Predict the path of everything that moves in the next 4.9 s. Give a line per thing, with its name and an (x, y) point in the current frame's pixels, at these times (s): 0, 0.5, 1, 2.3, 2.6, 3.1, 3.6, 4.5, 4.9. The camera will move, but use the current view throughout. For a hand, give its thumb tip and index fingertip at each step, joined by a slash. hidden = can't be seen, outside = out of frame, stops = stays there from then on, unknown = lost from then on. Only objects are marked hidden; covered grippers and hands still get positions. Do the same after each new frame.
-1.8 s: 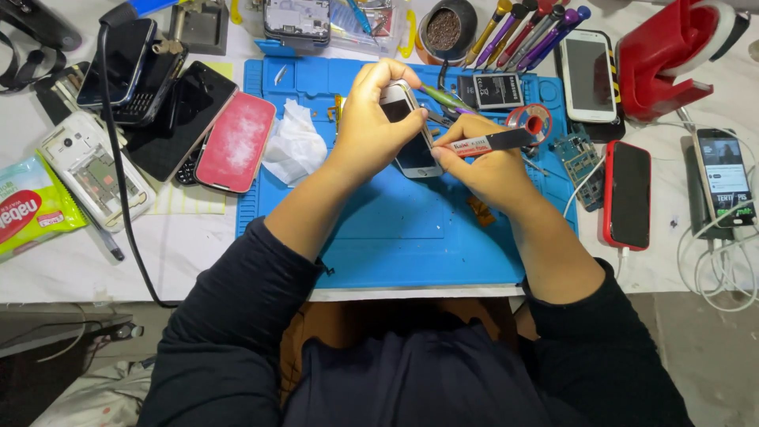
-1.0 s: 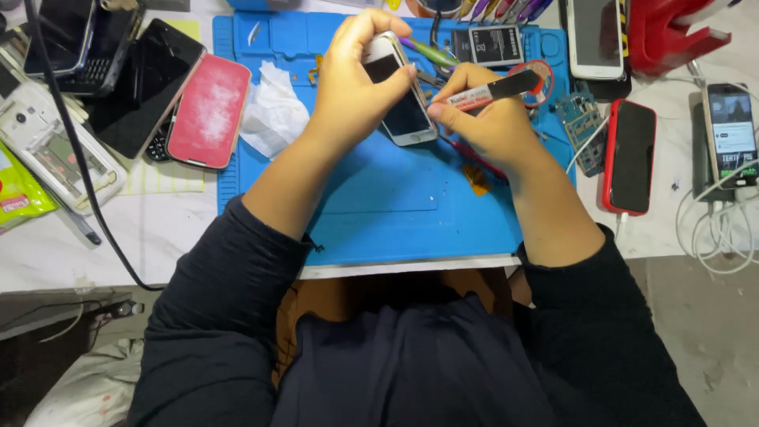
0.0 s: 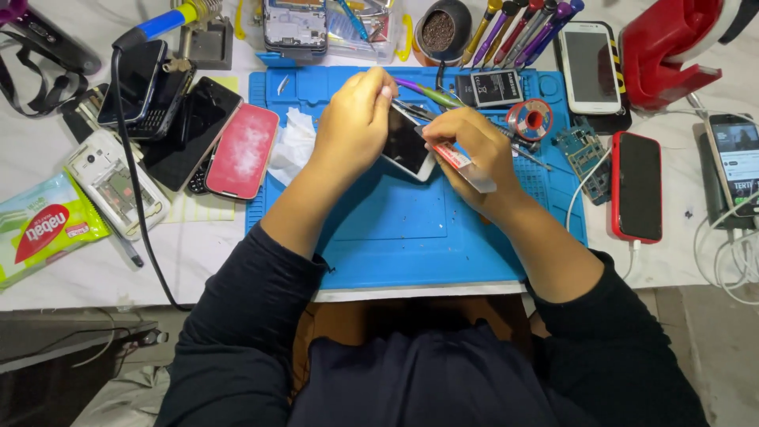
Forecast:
white smartphone: (400, 140) (405, 161) (402, 142) (424, 145) (422, 149) (434, 132) (420, 140) (431, 128) (435, 134)
flat metal opening tool with red label: (463, 166) (446, 117) (434, 126) (499, 95) (500, 95) (505, 90) (487, 102) (509, 97) (532, 107)
left hand: (383, 93)/(388, 101) (391, 98)/(396, 108) (392, 93)/(394, 92) (435, 181)/(450, 100) (432, 169)/(454, 115) (441, 143)/(445, 90) (431, 121)/(426, 77) (446, 152)/(441, 90) (442, 154)/(446, 105)
right hand: (430, 140)/(427, 138) (442, 136)/(452, 143) (430, 135)/(443, 145) (480, 102)/(495, 86) (500, 96)/(494, 82) (499, 94)/(500, 91) (479, 104)/(484, 98) (489, 98)/(500, 87) (491, 113)/(521, 91)

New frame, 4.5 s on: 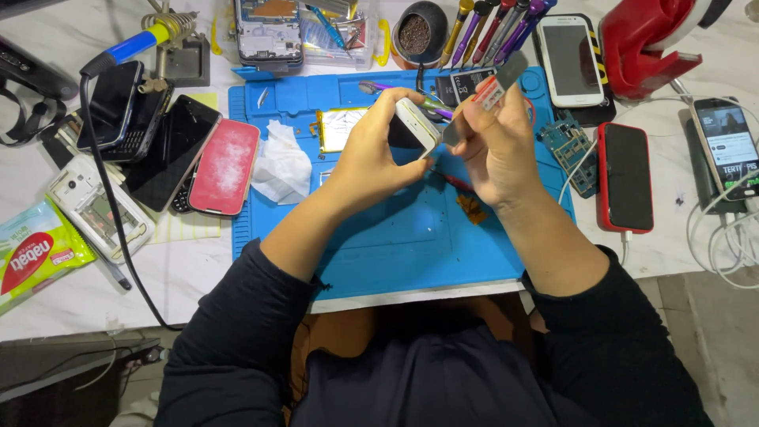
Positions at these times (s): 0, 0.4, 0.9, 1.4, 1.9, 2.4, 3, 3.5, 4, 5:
white smartphone: (410, 133) (415, 139) (411, 133) (411, 133) (417, 136) (419, 138) (416, 135) (428, 152) (415, 139) (411, 152)
flat metal opening tool with red label: (487, 97) (510, 107) (505, 150) (485, 165) (486, 170) (478, 181) (480, 136) (491, 106) (522, 132) (499, 128)
left hand: (428, 156)/(418, 95) (425, 158)/(423, 110) (415, 144)/(418, 94) (423, 147)/(416, 93) (423, 147)/(420, 98) (414, 146)/(420, 99) (409, 155)/(418, 106) (423, 160)/(436, 113) (416, 151)/(419, 96) (444, 155)/(408, 120)
right hand: (467, 100)/(479, 87) (469, 115)/(498, 91) (452, 140)/(486, 130) (442, 149)/(461, 150) (446, 147)/(465, 154) (437, 147)/(455, 162) (437, 122)/(448, 128) (446, 118)/(465, 115) (469, 134)/(465, 143) (446, 119)/(452, 119)

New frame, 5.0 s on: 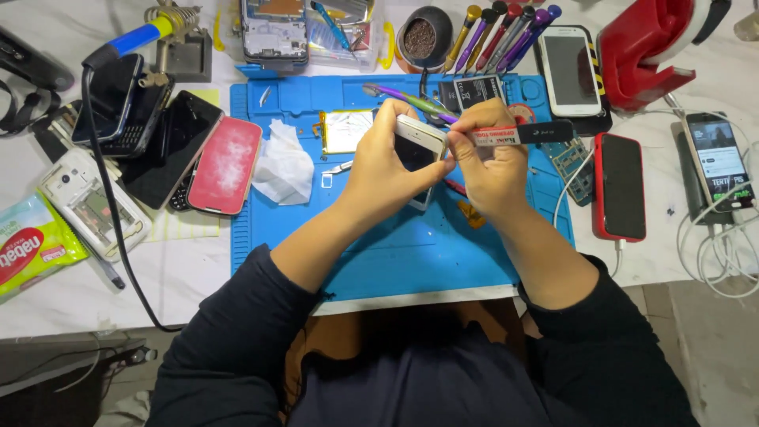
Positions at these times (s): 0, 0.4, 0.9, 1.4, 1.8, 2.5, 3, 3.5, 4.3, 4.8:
white smartphone: (417, 157) (412, 147) (420, 150) (418, 145) (424, 144) (434, 168) (440, 179) (431, 163) (435, 152) (428, 153)
flat metal opening tool with red label: (505, 136) (504, 146) (498, 186) (484, 215) (456, 225) (509, 126) (502, 126) (514, 128) (516, 140) (511, 152)
left hand: (449, 161)/(415, 125) (446, 150)/(407, 122) (436, 149)/(418, 134) (429, 142)/(416, 134) (423, 141)/(416, 133) (448, 176)/(435, 150) (456, 188)/(446, 153) (454, 164)/(434, 145) (451, 157)/(441, 137) (453, 174)/(421, 105)
right hand: (454, 126)/(459, 126) (463, 124)/(464, 121) (457, 164)/(463, 162) (442, 170)/(441, 174) (441, 171)/(433, 179) (459, 144)/(465, 142) (459, 146)/(464, 143) (465, 129)/(471, 129) (467, 124)/(472, 129) (456, 133)/(463, 136)

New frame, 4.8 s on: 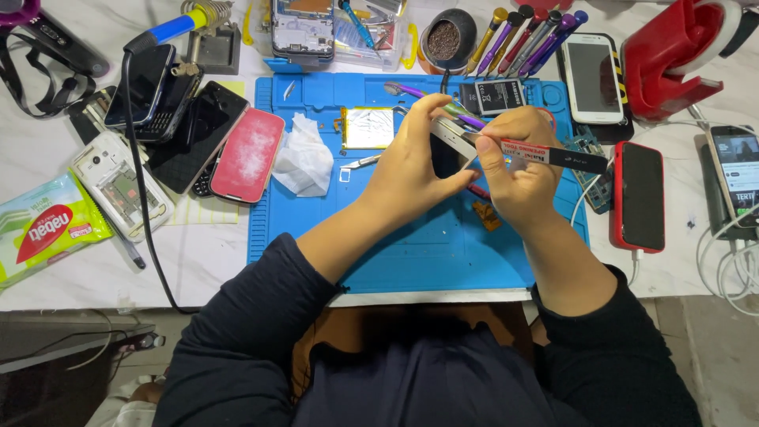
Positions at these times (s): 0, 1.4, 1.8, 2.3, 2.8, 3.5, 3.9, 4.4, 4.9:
flat metal opening tool with red label: (534, 152) (512, 173) (513, 173) (528, 177) (501, 161) (512, 169) (512, 172) (521, 174) (515, 188)
left hand: (473, 172)/(446, 102) (459, 164)/(440, 117) (456, 158)/(440, 114) (448, 163)/(441, 123) (442, 155)/(435, 114) (441, 153)/(434, 110) (442, 156)/(434, 112) (443, 157)/(435, 115) (442, 150)/(435, 116)
right hand: (479, 131)/(486, 134) (476, 144)/(481, 143) (486, 151)/(486, 150) (485, 153)/(483, 146) (472, 137)/(473, 137) (474, 144)/(475, 137) (474, 145)/(474, 137) (480, 150)/(480, 139) (480, 161)/(478, 153)

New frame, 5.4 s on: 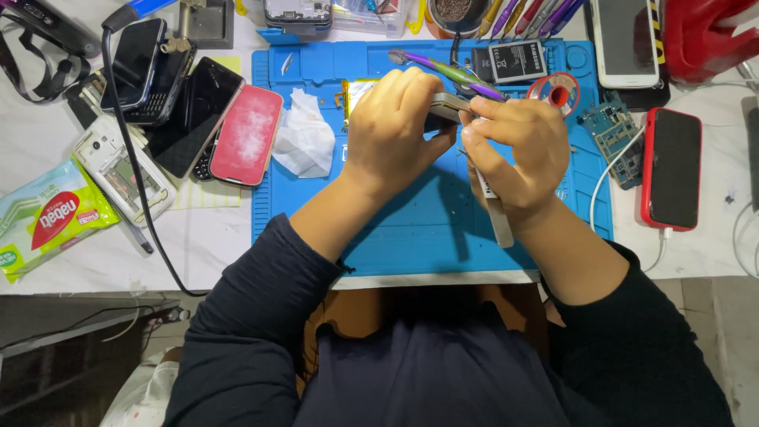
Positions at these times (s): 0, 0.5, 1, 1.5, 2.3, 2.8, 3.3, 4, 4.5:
white smartphone: (444, 113) (451, 120) (452, 132) (455, 143) (428, 118) (434, 125) (435, 126) (434, 124) (422, 121)
flat metal opening tool with red label: (489, 192) (531, 134) (550, 93) (536, 92) (557, 80) (534, 124) (528, 143) (513, 148) (496, 139)
left hand: (438, 118)/(428, 103) (441, 129)/(432, 114) (458, 140)/(450, 111) (462, 160)/(462, 122) (458, 111)/(434, 75) (424, 73)/(437, 85) (433, 84)/(433, 95) (430, 84)/(429, 96) (401, 75)/(401, 81)
right hand: (467, 121)/(464, 135) (483, 122)/(476, 122) (498, 109)/(482, 115) (493, 117)/(482, 121) (512, 82)/(515, 75) (492, 105)/(495, 99) (485, 116)/(488, 110) (480, 117)/(479, 116) (463, 121)/(463, 123)

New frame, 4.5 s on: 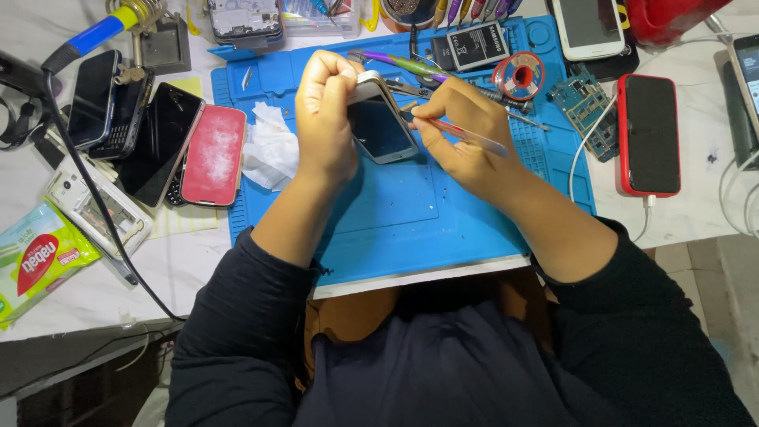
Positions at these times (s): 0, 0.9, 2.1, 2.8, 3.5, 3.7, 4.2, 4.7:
white smartphone: (381, 121) (375, 125) (376, 109) (382, 106) (385, 93) (385, 89) (389, 85) (395, 83)
flat metal opening tool with red label: (455, 130) (456, 107) (441, 122) (457, 103) (460, 103) (467, 96) (488, 75) (502, 78)
left hand: (352, 77)/(353, 84) (345, 78)/(342, 85) (373, 107)/(361, 52) (349, 113)/(339, 7) (370, 86)/(371, 68) (371, 85)/(370, 62) (366, 86)/(375, 58) (369, 91)/(382, 53)
right hand: (420, 117)/(421, 118) (407, 120)/(407, 120) (402, 126)/(403, 121) (420, 103)/(424, 84) (424, 94)/(425, 88) (430, 90)/(429, 83) (443, 76)/(447, 68) (453, 71)/(461, 67)

